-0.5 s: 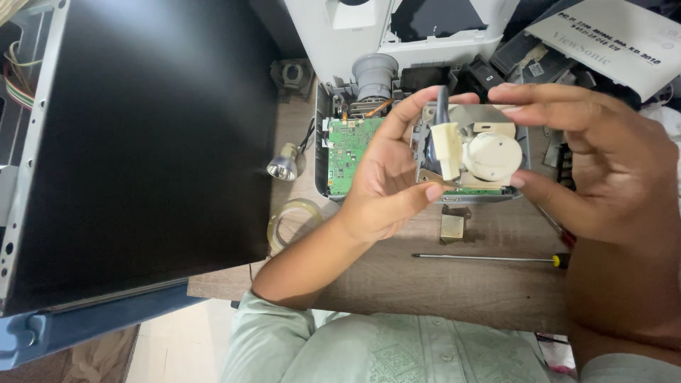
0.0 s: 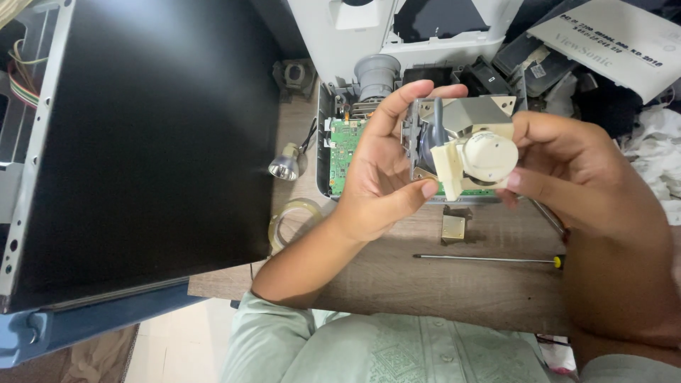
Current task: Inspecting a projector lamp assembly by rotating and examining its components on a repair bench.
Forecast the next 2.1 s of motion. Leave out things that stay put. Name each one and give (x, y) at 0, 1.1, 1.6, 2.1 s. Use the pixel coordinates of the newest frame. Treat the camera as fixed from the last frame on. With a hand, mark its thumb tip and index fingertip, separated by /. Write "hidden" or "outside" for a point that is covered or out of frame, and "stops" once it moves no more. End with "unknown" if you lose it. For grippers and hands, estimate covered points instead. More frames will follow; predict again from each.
projector lamp assembly: (464, 145) (467, 132) (463, 128) (450, 125)
left hand: (439, 181)/(428, 87) (442, 176)/(430, 90) (443, 173)/(429, 105) (442, 158)/(416, 77)
right hand: (499, 178)/(500, 179) (496, 169)/(494, 169) (487, 158)/(472, 168) (481, 153)/(480, 171)

